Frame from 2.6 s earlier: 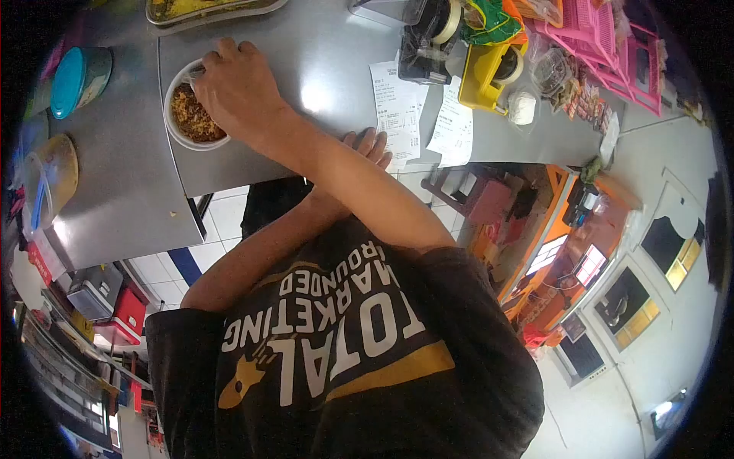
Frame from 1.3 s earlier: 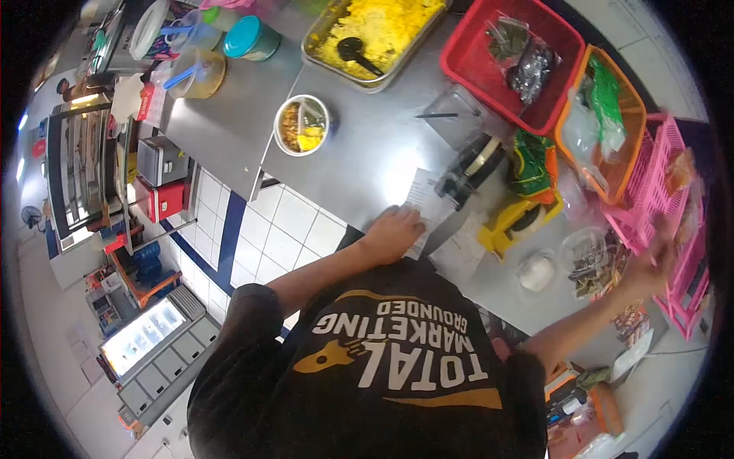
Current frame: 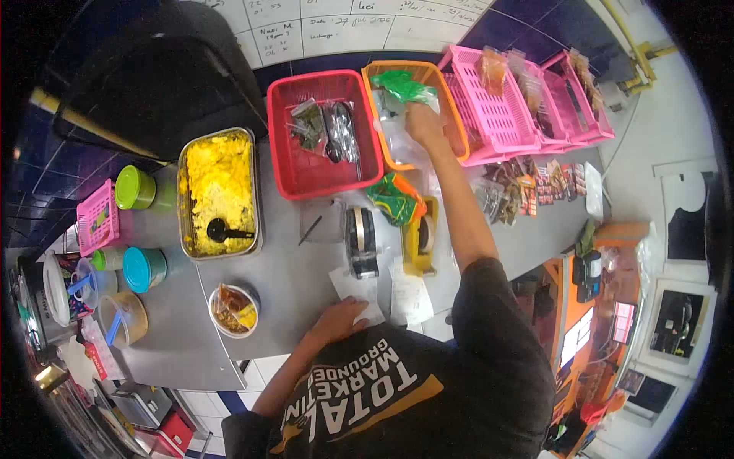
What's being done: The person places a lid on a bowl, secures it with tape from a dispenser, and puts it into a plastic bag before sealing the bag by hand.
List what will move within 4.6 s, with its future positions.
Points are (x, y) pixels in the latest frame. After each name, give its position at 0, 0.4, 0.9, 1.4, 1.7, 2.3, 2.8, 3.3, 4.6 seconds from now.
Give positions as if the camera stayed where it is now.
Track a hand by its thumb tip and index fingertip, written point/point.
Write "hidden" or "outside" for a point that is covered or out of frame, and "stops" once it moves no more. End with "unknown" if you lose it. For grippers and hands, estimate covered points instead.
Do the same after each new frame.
clear round plastic lid: hidden hidden (432, 69) (415, 91) (426, 86) (427, 94) (431, 94) (429, 98) (431, 105)
left hand: (366, 320)/(367, 304) (369, 312)/(365, 301) (397, 192)/(394, 187) (397, 91)/(395, 82) (416, 108)/(417, 86) (419, 117)/(422, 96) (421, 118)/(425, 98) (430, 104)/(435, 87) (434, 100)/(433, 96)
right hand: (408, 114)/(408, 112) (399, 107)/(406, 104) (448, 76)/(452, 77) (440, 83)/(442, 82) (434, 88)/(431, 87) (439, 95)/(432, 92) (443, 96)/(435, 92) (435, 102)/(431, 97) (436, 99)/(436, 103)

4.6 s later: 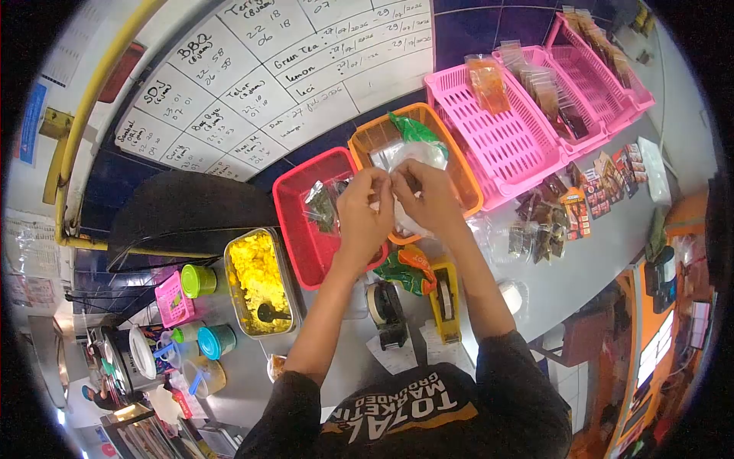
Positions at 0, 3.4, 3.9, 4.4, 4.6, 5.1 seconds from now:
clear round plastic lid: (388, 189) (402, 197) (405, 194) (408, 190) (409, 189) (395, 203)
left hand: (388, 182)/(385, 179) (395, 194)/(388, 197) unknown
right hand: (392, 179)/(398, 180) (404, 191)/(408, 195) unknown

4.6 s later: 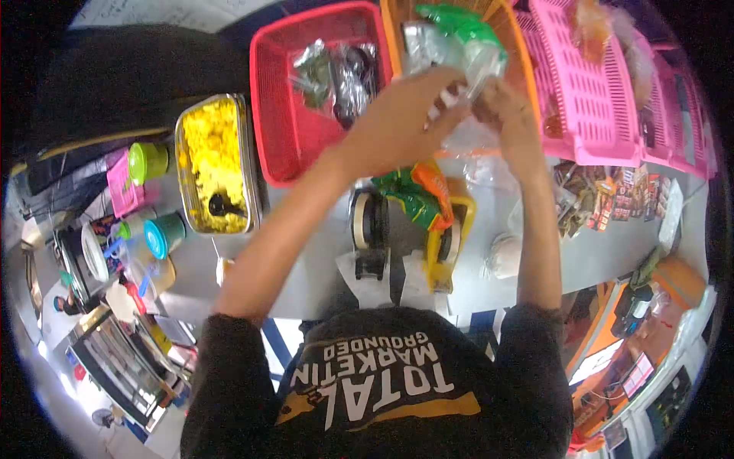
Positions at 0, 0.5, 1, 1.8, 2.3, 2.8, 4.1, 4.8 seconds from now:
clear round plastic lid: (473, 92) (466, 110) (415, 144) (403, 169) (403, 168) (380, 129) (371, 114) (324, 168)
left hand: (461, 116)/(456, 92) (456, 148)/(457, 119) (411, 158)/(414, 133) (395, 178)/(404, 155) (403, 178)/(412, 156) (392, 174)/(396, 162) (326, 141)/(323, 142) (322, 150)/(316, 147)
right hand: (482, 90)/(478, 107) (470, 132)/(473, 119) (434, 146)/(420, 134) (427, 164)/(413, 148) (434, 160)/(415, 145) (409, 168)/(403, 149) (341, 148)/(353, 153) (341, 149)/(342, 129)

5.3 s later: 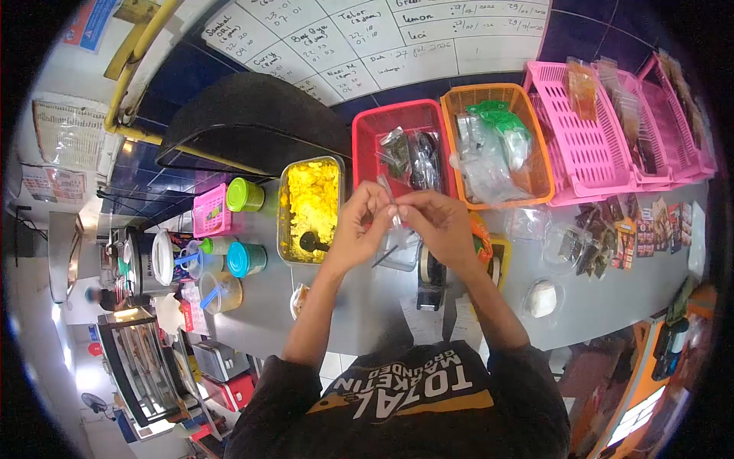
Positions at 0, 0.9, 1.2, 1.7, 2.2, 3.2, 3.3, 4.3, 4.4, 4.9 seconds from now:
clear round plastic lid: (391, 209) (389, 219) (388, 219) (390, 220) (391, 217) (340, 220) (358, 216) (408, 166) (385, 180) (332, 313)
clear round plastic lid: hidden hidden hidden hidden hidden hidden hidden (493, 139) (500, 141) (499, 153)
left hand: (393, 209)/(388, 205) (392, 225)/(389, 218) (391, 224)/(389, 219) (391, 225)/(390, 221) (392, 224)/(388, 219) (350, 250)/(347, 239) (352, 227)/(348, 225) (381, 180)/(383, 187) (358, 199)/(360, 205) (339, 337)/(327, 321)
right hand: (404, 211)/(400, 202) (404, 221)/(399, 211) (403, 222)/(399, 210) (405, 219)/(402, 209) (401, 221)/(401, 210) (347, 238)/(343, 231) (364, 219)/(366, 220) (522, 134)/(515, 150) (533, 134)/(528, 148) (344, 299)/(346, 299)

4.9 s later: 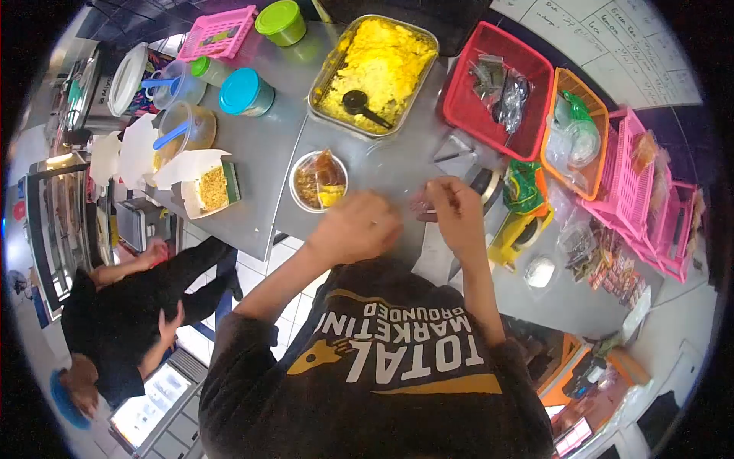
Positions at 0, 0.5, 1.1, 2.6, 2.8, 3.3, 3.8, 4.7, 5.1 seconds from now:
round paper bowl of food: (319, 181) (316, 183) (332, 176) (328, 181) (329, 181) (329, 195) (433, 289) (482, 272) (483, 273)
clear round plastic lid: (399, 197) (300, 187) (324, 179) (321, 183) (322, 182) (327, 198) (434, 296) (487, 284) (488, 287)
left hand: (389, 231)/(394, 206) (314, 221)/(300, 168) (339, 195)/(332, 152) (323, 179)/(320, 151) (305, 159)/(310, 153) (307, 172)/(318, 178) (423, 263)/(426, 264) (486, 263)/(481, 257) (488, 264)/(485, 262)
right hand: (429, 186)/(423, 187) (364, 196)/(367, 193) (348, 186)/(352, 180) (343, 174)/(347, 174) (338, 156)/(343, 167) (354, 177)/(347, 179) (511, 276)/(510, 271) (470, 336)/(465, 336) (466, 308)/(467, 310)

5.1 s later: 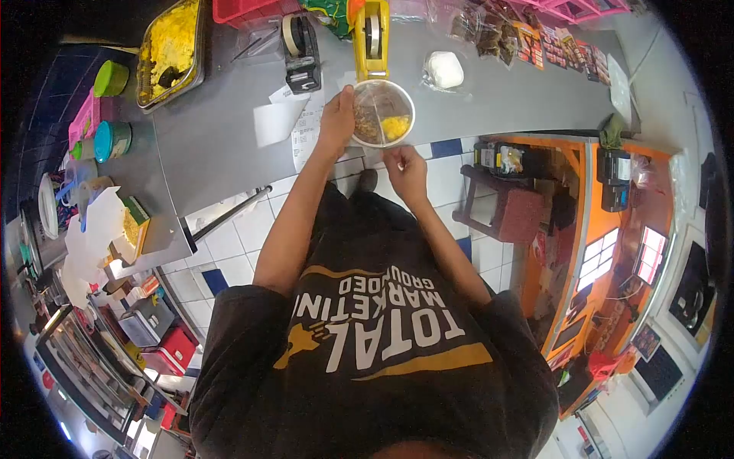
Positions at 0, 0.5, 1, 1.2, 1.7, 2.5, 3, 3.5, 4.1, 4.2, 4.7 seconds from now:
round paper bowl of food: (381, 114) (378, 110) (379, 161) (375, 161) (372, 184) (366, 160) (377, 115) stops
clear round plastic lid: (381, 112) (378, 110) (379, 161) (375, 161) (372, 184) (366, 160) (377, 115) stops
left hand: (348, 86)/(358, 95) (344, 83)/(354, 96) (346, 132)/(354, 136) (344, 136)/(351, 138) (338, 152)/(349, 148) (332, 141)/(343, 138) (347, 122)/(351, 118) stops
right hand: (385, 157)/(390, 159) (409, 120)/(408, 122) (379, 76)/(373, 85) (370, 81)/(370, 85) (374, 149)/(369, 151) (395, 129)/(379, 133) (379, 63)/(385, 69) (395, 141)/(393, 148) (381, 149)/(385, 147) (381, 150)/(383, 148) (373, 150)/(373, 146)

